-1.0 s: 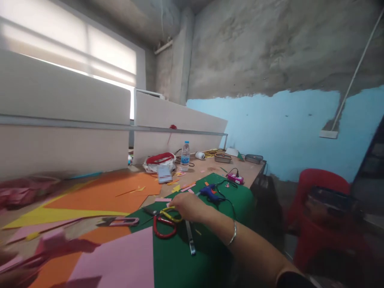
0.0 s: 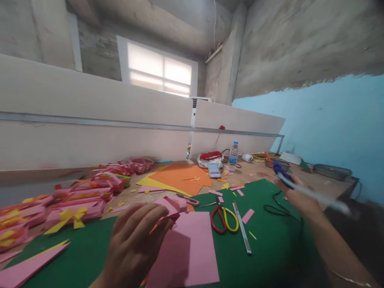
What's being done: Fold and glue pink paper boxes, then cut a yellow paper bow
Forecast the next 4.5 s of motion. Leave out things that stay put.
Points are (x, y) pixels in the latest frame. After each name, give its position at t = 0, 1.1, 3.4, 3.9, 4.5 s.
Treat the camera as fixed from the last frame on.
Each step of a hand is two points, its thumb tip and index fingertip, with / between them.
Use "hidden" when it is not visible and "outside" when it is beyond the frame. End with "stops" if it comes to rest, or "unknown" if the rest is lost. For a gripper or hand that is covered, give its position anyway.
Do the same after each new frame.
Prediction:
pink folded paper box: (172, 207) (168, 212) (181, 250) (180, 264) (181, 263)
blue hot glue gun: hidden (216, 227) (252, 201) stops
left hand: (166, 219)/(174, 223) (164, 222)/(171, 225) (142, 262)/(150, 246) (168, 280)/(178, 230) (168, 273)/(172, 229)

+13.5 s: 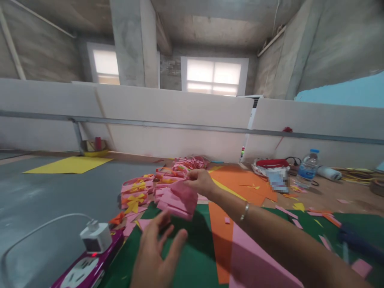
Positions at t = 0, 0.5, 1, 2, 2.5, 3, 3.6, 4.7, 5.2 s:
pink folded paper box: (179, 200) (242, 215) (245, 230) (242, 231) (243, 229) (244, 213) (242, 215) (246, 219) (246, 221)
right hand: (185, 184)/(187, 186) (250, 229)/(250, 230) (255, 232)/(255, 235) (248, 227)/(250, 233) (247, 226)/(249, 224) (245, 216)/(242, 207) (247, 228)/(241, 216) (249, 218)/(249, 227) (253, 219)/(251, 229)

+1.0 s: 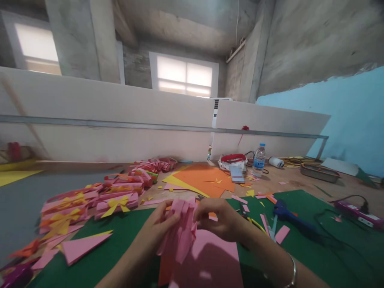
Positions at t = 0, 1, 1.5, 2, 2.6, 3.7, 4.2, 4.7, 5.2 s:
pink folded paper box: (182, 226) (183, 227) (187, 225) (187, 209) (182, 211) (183, 215) (184, 217) (182, 231) (184, 256)
left hand: (184, 209)/(182, 203) (191, 225)/(183, 204) (187, 224)/(187, 210) (188, 216)/(179, 198) (191, 213)/(187, 206) (190, 222)/(188, 210) (193, 225)/(187, 215) (195, 233)/(190, 221) unknown
right hand: (193, 226)/(194, 229) (192, 221)/(193, 228) (196, 221)/(198, 218) (191, 212)/(192, 203) (193, 223)/(187, 213) (191, 213)/(192, 221) (195, 213)/(194, 223) (196, 213)/(197, 210) (199, 232)/(200, 232)

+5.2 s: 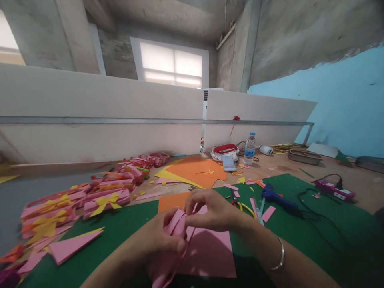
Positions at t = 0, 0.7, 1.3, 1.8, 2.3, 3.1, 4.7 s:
pink folded paper box: (172, 242) (180, 226) (182, 217) (184, 211) (182, 204) (178, 200) (179, 210)
right hand: (188, 220)/(189, 220) (188, 219)/(181, 211) (188, 214)/(184, 207) (186, 219)/(182, 200) (184, 209)/(183, 198) (186, 204)/(184, 195) (191, 219)/(185, 188)

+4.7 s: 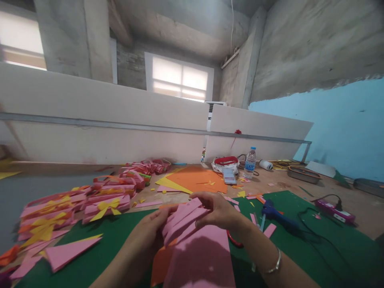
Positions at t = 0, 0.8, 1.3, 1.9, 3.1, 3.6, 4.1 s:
pink folded paper box: (183, 220) (190, 211) (188, 216) (197, 212) (199, 219) (193, 209) (186, 220)
right hand: (195, 230)/(189, 198) (208, 205)/(196, 193) (207, 202)/(197, 201) (204, 204)/(201, 201) (203, 221)/(199, 209) (199, 217)/(193, 202) (194, 227)/(188, 207)

